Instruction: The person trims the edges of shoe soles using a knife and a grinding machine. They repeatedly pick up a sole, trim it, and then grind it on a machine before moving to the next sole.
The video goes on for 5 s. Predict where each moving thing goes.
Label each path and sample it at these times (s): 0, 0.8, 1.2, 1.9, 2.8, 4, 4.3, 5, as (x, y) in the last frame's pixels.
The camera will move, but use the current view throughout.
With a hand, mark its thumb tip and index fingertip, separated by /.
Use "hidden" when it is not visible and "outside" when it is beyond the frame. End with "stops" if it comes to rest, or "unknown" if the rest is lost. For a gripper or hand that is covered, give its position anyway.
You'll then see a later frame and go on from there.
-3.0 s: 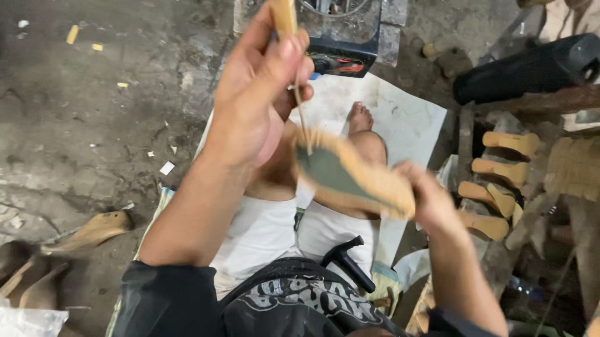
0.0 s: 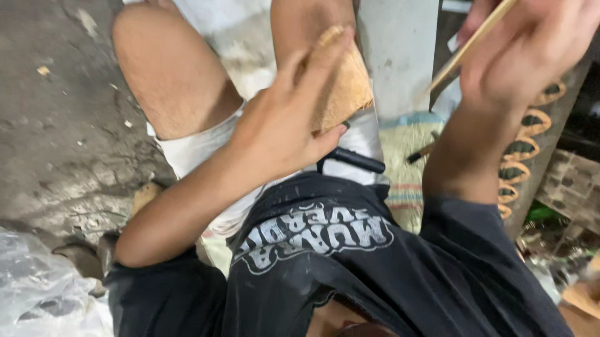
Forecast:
cork-covered wedge sole: (339, 84) (237, 45) (223, 37) (233, 38) (235, 27) (288, 121) (282, 107) (272, 124)
tan rubber outsole: (472, 45) (333, 101) (311, 102) (304, 109) (301, 87) (309, 126) (298, 136) (283, 166)
left hand: (340, 132)/(345, 30) (207, 64)/outside (189, 79)/outside (267, 63)/(213, 13) (229, 64)/(145, 2) (312, 187)/(298, 130) (306, 153)/(277, 88) (287, 163)/(257, 93)
right hand: outside (348, 93)/(351, 77) (318, 87)/(318, 75) (313, 87)/(315, 65) (319, 117)/(334, 96) (316, 101)/(324, 80) (319, 110)/(328, 93) (302, 128)/(316, 118)

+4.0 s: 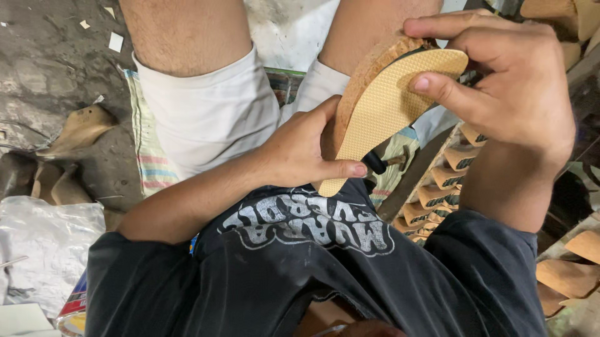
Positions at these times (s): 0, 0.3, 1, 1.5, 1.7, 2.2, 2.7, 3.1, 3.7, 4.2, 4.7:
cork-covered wedge sole: (361, 94) (372, 77) (380, 100) (385, 111) (396, 98) (374, 102) (368, 140) (303, 119) (293, 96) (290, 89) (295, 76)
tan rubber outsole: (384, 108) (379, 118) (374, 155) (382, 161) (385, 153) (375, 144) (340, 88) (309, 66) (310, 65) (305, 57) (315, 47)
black hammer: (374, 163) (374, 163) (374, 163) hidden hidden hidden (341, 115) (414, 146) (366, 139) (374, 58) (403, 75)
left hand: (362, 176)/(355, 104) (386, 142)/(371, 50) (379, 153)/(393, 57) (389, 145)/(412, 82) (393, 124)/(415, 68) (388, 91)/(394, 73) (312, 44)/outside (290, 18)/(289, 2) (293, 6)/outside (287, 3)/outside (333, 106)/outside
right hand: (413, 83)/(433, 62) (417, 96)/(441, 81) (413, 117)/(428, 108) (405, 124)/(426, 122) (415, 120)/(434, 91) (400, 99)/(405, 93) (351, 129)/(353, 105) (387, 136)/(395, 117) (331, 125)/(336, 118) (327, 46)/(329, 34) (356, 73)/(356, 57)

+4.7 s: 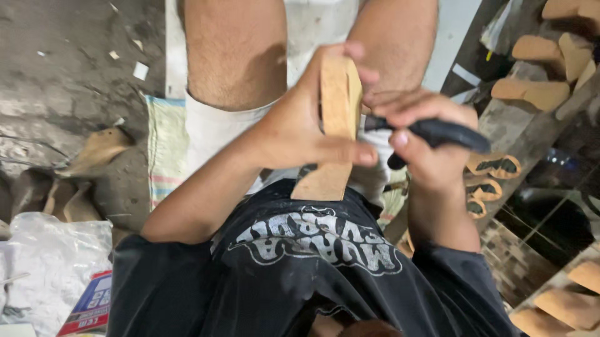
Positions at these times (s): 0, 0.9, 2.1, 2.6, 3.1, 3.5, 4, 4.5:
cork-covered wedge sole: (333, 131) (544, 171) (482, 106) (484, 68) (525, 93) hidden outside (534, 169)
tan rubber outsole: (352, 108) (404, 166) (386, 135) (384, 140) (389, 148) (498, 146) (484, 174) (454, 171)
black hammer: (431, 133) (468, 215) (414, 179) (424, 138) (440, 92) (511, 208) (479, 220) (448, 241)
left hand: (367, 159)/(350, 47) (399, 174)/(428, 189) (383, 82)/(372, 69) (382, 77)/(373, 71) (381, 100)/(379, 64) (442, 167)/(501, 133) (450, 207)/(466, 198) (426, 206)/(430, 208)
right hand: (393, 134)/(390, 118) (427, 203)/(434, 192) (387, 171)/(391, 164) (396, 123)/(399, 119) (406, 88)/(409, 75) (488, 200)/(497, 187) (457, 215)/(466, 204) (432, 228)/(437, 220)

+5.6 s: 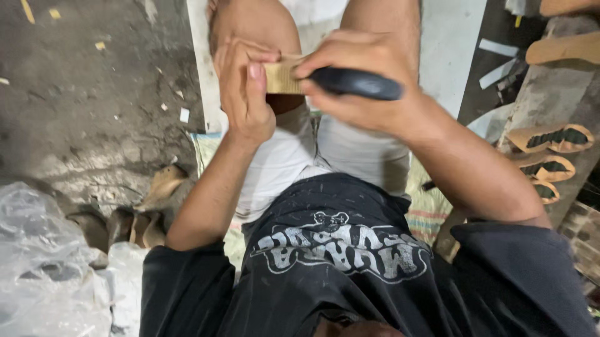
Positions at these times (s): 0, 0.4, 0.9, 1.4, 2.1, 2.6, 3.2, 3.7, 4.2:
cork-covered wedge sole: (279, 86) (266, 79) (593, 65) (573, 162) outside outside outside hidden hidden
tan rubber outsole: (284, 75) (299, 38) hidden hidden hidden hidden hidden hidden hidden
black hammer: (352, 82) (403, 162) (391, 168) (380, 173) stops
cork-covered wedge sole: hidden hidden hidden hidden hidden (573, 65) outside outside outside
tan rubber outsole: (562, 50) (562, 50) hidden hidden hidden (594, 64) (502, 10) outside outside
left hand: (253, 63)/(265, 57) (187, 42)/(193, 8) (421, 71)/(431, 52) (358, 81)/(356, 54) (321, 73)/(322, 54) (347, 61)/(349, 35) outside (331, 12)/outside (329, 6)/outside
right hand: (306, 83)/(307, 72) (395, 164)/(399, 98) (395, 145)/(471, 106) (535, 117)/(557, 119) (570, 57)/(599, 73) (568, 96)/(579, 76) (422, 79)/(435, 29) unknown

